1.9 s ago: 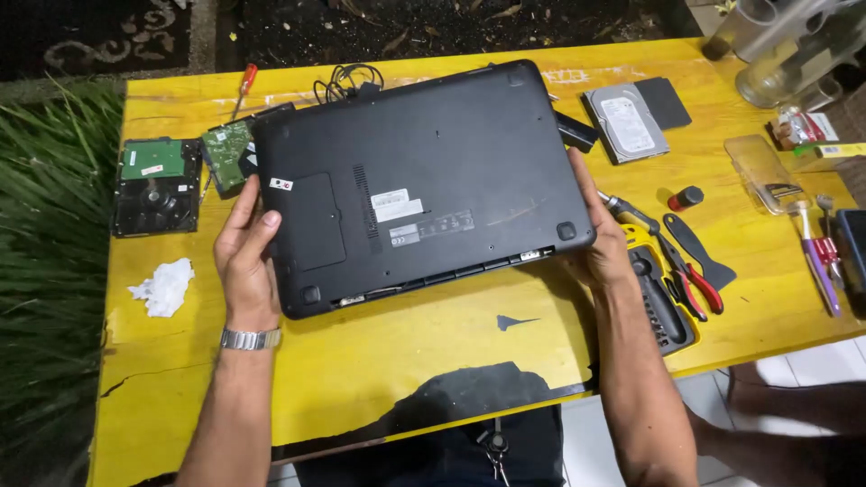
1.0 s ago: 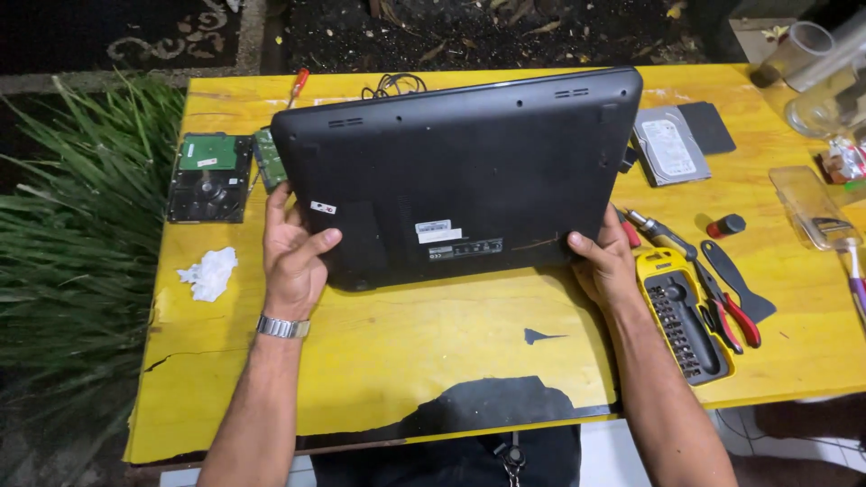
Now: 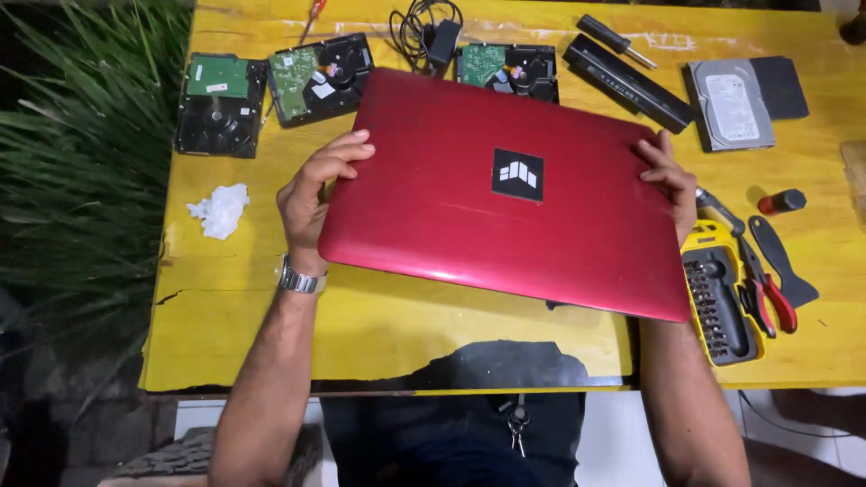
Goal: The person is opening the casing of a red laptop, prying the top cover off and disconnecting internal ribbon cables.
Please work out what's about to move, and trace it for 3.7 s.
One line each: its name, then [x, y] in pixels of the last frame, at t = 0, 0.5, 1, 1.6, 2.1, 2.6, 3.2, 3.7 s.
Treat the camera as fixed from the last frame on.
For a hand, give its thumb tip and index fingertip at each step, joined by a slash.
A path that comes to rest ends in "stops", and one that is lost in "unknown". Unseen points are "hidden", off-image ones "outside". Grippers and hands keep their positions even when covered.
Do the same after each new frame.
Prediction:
red laptop with black underside: [511, 195] [522, 176] [526, 152] [486, 152] [484, 162] [486, 164] [516, 167] [501, 156]
left hand: [366, 172]/[359, 173] [364, 158]/[352, 151] [378, 180]/[343, 147] [361, 152]/[329, 118] [373, 154]/[345, 128] [374, 155]/[347, 128] [377, 170]/[358, 144] [389, 171]/[322, 112]
right hand: [634, 181]/[645, 185] [630, 177]/[644, 158] [617, 175]/[649, 155] [621, 173]/[636, 157] [604, 174]/[613, 164] [605, 174]/[617, 162] [630, 191]/[664, 161] [604, 180]/[634, 155]

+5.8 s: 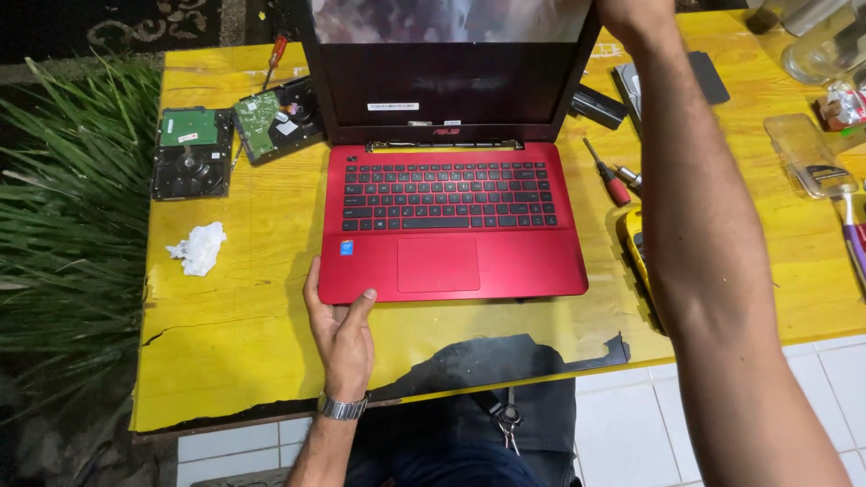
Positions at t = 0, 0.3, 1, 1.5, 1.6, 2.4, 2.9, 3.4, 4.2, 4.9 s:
red laptop with black underside: [449, 169] [448, 169] [446, 174] [451, 207] [450, 216] [448, 225] [447, 206] [485, 186] [453, 219] [454, 211]
left hand: [374, 295]/[316, 262] [373, 292]/[314, 258] [362, 297]/[315, 263] [317, 301]/[318, 263] [304, 303]/[320, 262] [355, 283]/[327, 257] [346, 277]/[326, 242] [339, 226]/[318, 198] [325, 195]/[331, 161] [321, 207]/[335, 161]

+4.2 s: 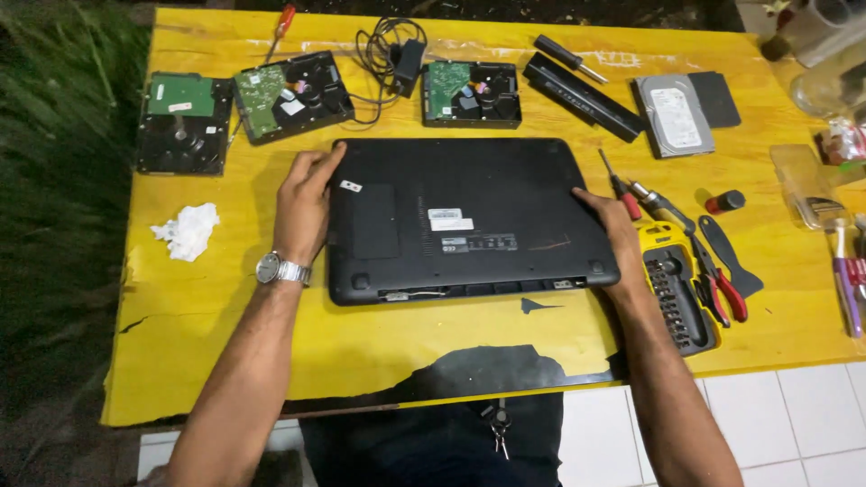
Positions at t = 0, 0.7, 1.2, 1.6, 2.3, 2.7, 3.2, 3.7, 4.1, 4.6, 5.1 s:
red laptop with black underside: [465, 218] [465, 209] [464, 211] [459, 213] [460, 220] [468, 225] [482, 258] [482, 258] [470, 227] [507, 171] [501, 176]
left hand: [329, 180]/[339, 145] [324, 193]/[344, 145] [325, 195]/[344, 148] [325, 184]/[334, 141] [362, 154]/[351, 133] [350, 156]/[338, 163] [371, 244]/[347, 263] [404, 294]/[357, 250] [385, 264]/[352, 213] [392, 192]/[385, 149] [394, 199]/[379, 150]
right hand: [582, 225]/[578, 191] [581, 237]/[574, 189] [581, 238]/[574, 192] [594, 215]/[569, 185] [601, 255]/[594, 236] [577, 272]/[604, 237] [589, 216]/[619, 198] [557, 220]/[602, 202] [559, 221]/[602, 200] [576, 191]/[619, 175] [683, 172]/[655, 160]

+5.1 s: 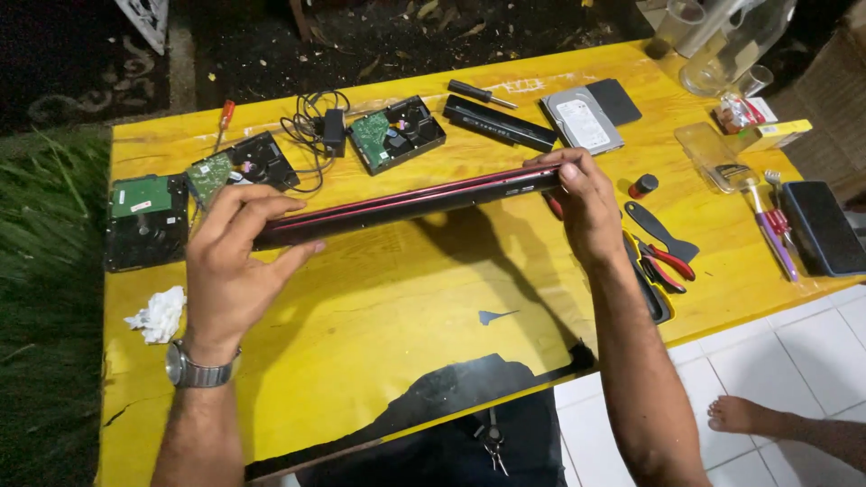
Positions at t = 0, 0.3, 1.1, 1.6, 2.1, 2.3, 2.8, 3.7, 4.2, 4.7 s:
red laptop with black underside: [411, 204] [407, 222] [411, 239] [404, 223] [410, 215] [411, 213] [406, 212] [401, 211] stops
left hand: [323, 242]/[298, 205] [336, 257]/[226, 229] [346, 331]/[269, 327] [342, 329]/[261, 328] [371, 314]/[247, 309] [380, 311]/[256, 301] [375, 290]/[247, 282] [385, 291]/[254, 282] [388, 298]/[272, 296] [385, 306]/[278, 304]
right hand: [562, 169]/[544, 164] [567, 186]/[542, 175] [553, 128]/[545, 148] [504, 71]/[493, 81] [532, 79]/[536, 71] [528, 218]/[521, 194] [533, 268]/[554, 265] [524, 280]/[537, 265] [495, 274]/[493, 255] [443, 290]/[407, 261]

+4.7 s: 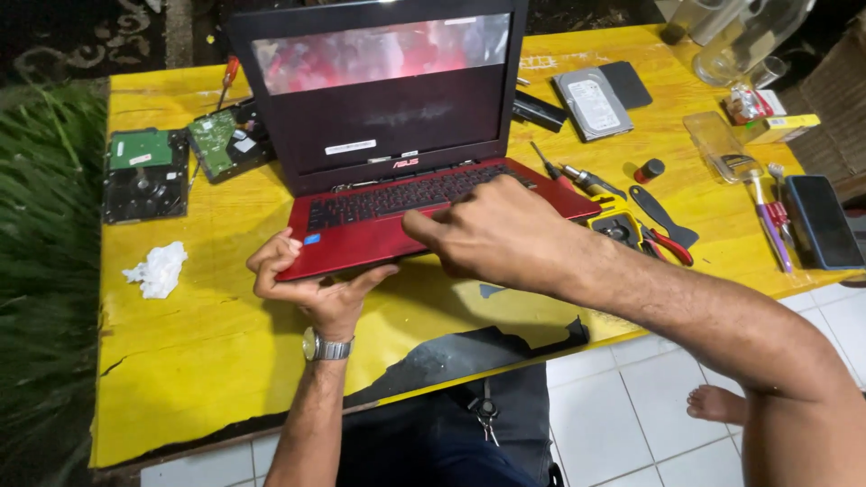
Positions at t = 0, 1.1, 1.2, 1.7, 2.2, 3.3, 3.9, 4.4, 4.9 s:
left hand: [392, 267]/[285, 257] [395, 260]/[277, 244] [392, 261]/[276, 245] [396, 264]/[282, 250] [374, 251]/[286, 256] [343, 287]/[275, 265] [333, 304]/[253, 285] [339, 321]/[278, 289] [306, 241]/[213, 191]
right hand: [452, 252]/[418, 220] [492, 238]/[479, 215] [523, 233]/[506, 209] [497, 221]/[503, 227] [386, 263]/[388, 260] [578, 213]/[607, 187] [552, 265]/[577, 238] [547, 280]/[564, 250] [542, 285]/[562, 253]

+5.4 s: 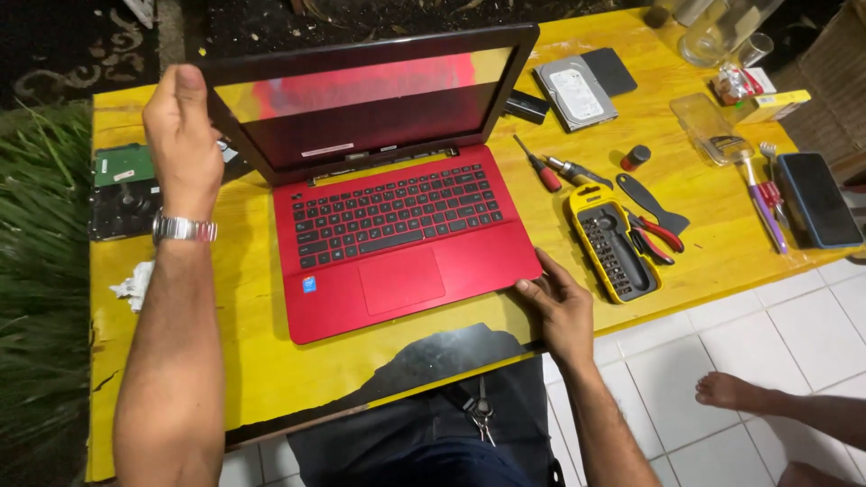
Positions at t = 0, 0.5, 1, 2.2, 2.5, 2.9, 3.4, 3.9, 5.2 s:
left hand: [187, 73]/[200, 113] [202, 10]/[218, 35] [273, 61]/[216, 32] [541, 291]/[561, 260] [548, 281]/[563, 264] [526, 285]/[545, 262] [529, 277]/[548, 263] [526, 277]/[546, 263] [494, 293]/[491, 272]
right hand: [518, 285]/[536, 251] [519, 284]/[538, 250] [522, 276]/[531, 251] [536, 292]/[542, 265] [536, 285]/[536, 263] [546, 228]/[535, 206] [503, 158]/[502, 169] [500, 163]/[500, 168] [453, 259]/[445, 224]

